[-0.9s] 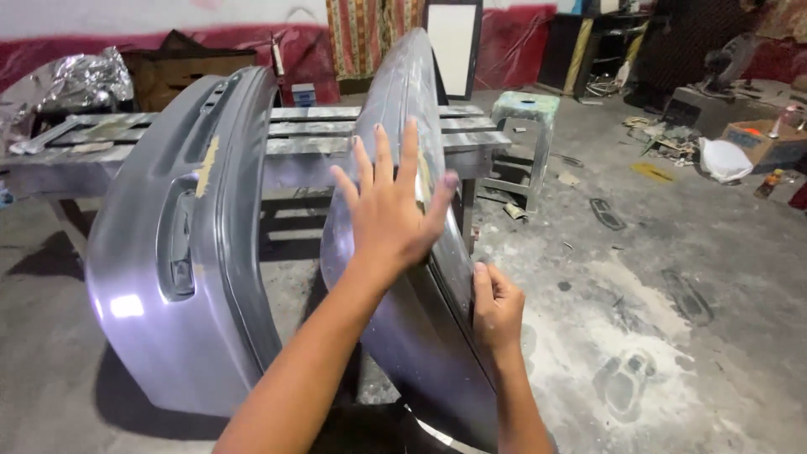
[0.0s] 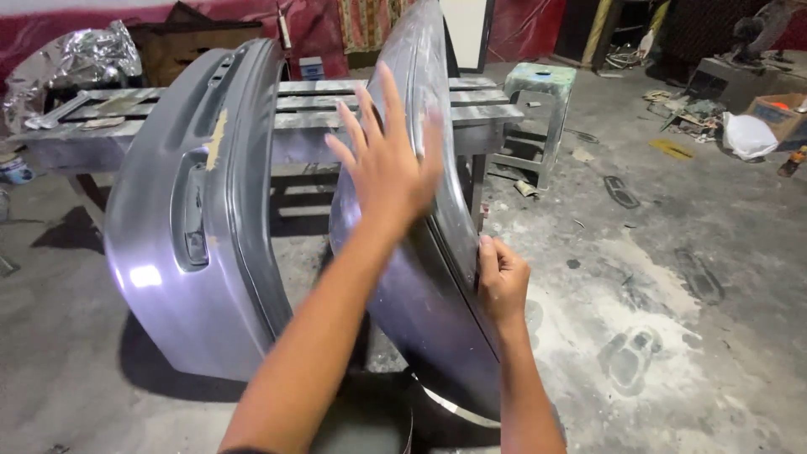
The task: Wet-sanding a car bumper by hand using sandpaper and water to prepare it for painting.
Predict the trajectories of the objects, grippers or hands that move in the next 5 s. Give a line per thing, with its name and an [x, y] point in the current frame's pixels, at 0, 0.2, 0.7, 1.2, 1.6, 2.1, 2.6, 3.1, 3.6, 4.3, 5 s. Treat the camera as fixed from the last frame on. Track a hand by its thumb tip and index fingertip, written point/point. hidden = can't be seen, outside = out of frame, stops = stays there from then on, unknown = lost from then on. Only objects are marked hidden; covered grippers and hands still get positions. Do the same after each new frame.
dark sandpaper piece: hidden [419, 226] [415, 218] [420, 210] [413, 149] [417, 186] [422, 195] [414, 188] [407, 183] [400, 168] [398, 186]
left hand: [432, 112]/[380, 68] [444, 121]/[387, 78] [437, 111]/[380, 71] [443, 144]/[383, 89] [412, 56]/[363, 48] [419, 103]/[363, 65] [447, 143]/[381, 95] [434, 100]/[375, 73] [397, 89]/[356, 69] [385, 87]/[356, 76] [395, 99]/[358, 83]

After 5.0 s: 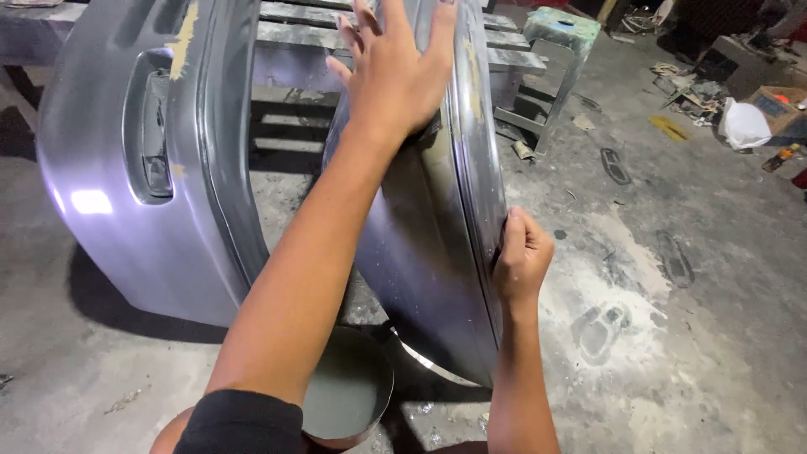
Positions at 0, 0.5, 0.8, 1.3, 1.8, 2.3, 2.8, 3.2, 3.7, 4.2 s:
dark sandpaper piece: [425, 127] [425, 136] [439, 178] [438, 163] [436, 149] [434, 136] hidden hidden hidden [381, 103]
left hand: [445, 7]/outside [455, 9]/outside [476, 112]/[401, 30] [474, 50]/outside [460, 36]/outside [468, 16]/outside unknown

